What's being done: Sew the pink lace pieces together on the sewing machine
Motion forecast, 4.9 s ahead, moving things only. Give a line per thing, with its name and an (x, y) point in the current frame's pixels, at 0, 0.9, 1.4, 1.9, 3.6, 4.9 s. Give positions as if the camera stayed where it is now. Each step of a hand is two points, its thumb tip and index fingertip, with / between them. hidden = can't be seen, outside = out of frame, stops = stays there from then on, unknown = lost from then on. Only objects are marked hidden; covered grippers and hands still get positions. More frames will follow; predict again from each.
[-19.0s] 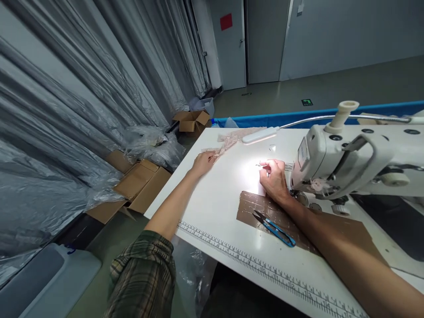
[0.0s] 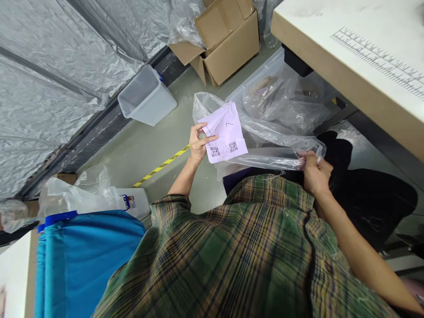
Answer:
clear plastic bag: (258, 137) (251, 138) (231, 137) (240, 122) (281, 106) (281, 106)
purple paper slip with QR codes: (224, 133) (221, 138) hidden hidden (254, 132) (254, 132)
left hand: (215, 137)/(214, 134) (210, 143)/(214, 146) unknown
right hand: (308, 155)/(299, 155) (308, 152)/(297, 156) (298, 160)/(296, 175) unknown

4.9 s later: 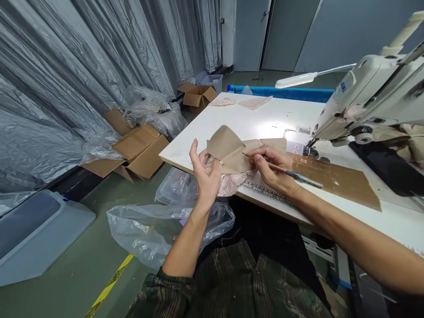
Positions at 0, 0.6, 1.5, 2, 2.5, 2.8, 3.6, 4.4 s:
bundle of pink lace and brown paper: (242, 157) (246, 154) (245, 157) (245, 156) (243, 147) (244, 152) (257, 201) (264, 236)
grey pen: (291, 174) (282, 177) (290, 181) (362, 222) hidden hidden hidden hidden
blue thread snips: (293, 175) (293, 175) (293, 175) (293, 175) (293, 175) (289, 170) (370, 194) (370, 194)
left hand: (219, 158)/(200, 143) (236, 172)/(242, 159) (243, 177)/(237, 162) (243, 177)/(235, 160) (237, 154)/(233, 139) (274, 153)/(264, 133) unknown
right hand: (254, 158)/(248, 161) (250, 159)/(245, 158) (256, 166)/(251, 173) (311, 192)/(315, 188) unknown

